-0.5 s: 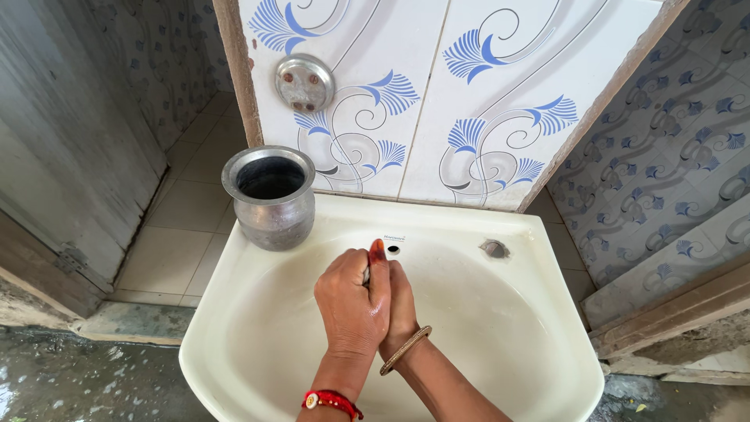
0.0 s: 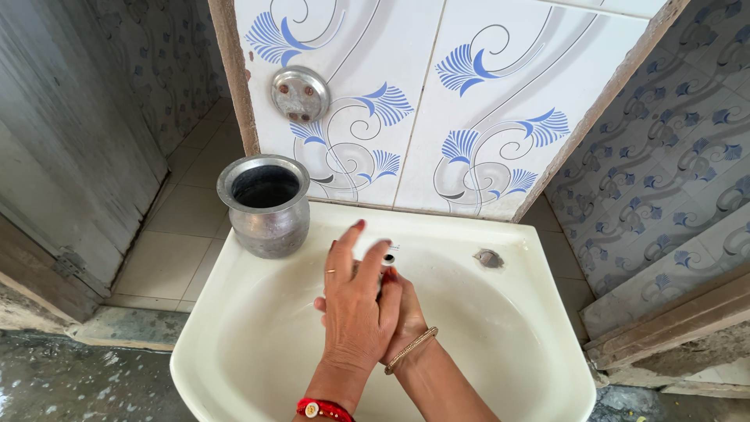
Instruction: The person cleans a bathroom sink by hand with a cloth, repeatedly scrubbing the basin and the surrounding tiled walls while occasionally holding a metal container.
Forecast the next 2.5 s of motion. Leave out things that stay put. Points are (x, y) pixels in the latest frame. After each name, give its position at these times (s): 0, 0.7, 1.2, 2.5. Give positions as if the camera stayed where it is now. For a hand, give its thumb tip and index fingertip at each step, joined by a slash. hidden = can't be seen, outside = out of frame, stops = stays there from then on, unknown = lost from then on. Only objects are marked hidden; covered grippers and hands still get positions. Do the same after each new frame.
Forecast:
left hand: (387, 279)/(385, 249) (422, 281)/(398, 287) (376, 250)/(365, 294) (339, 243)/(344, 268)
right hand: (376, 259)/(346, 262) (395, 247)/(361, 268) (381, 266)/(366, 285) (369, 263)/(358, 253)

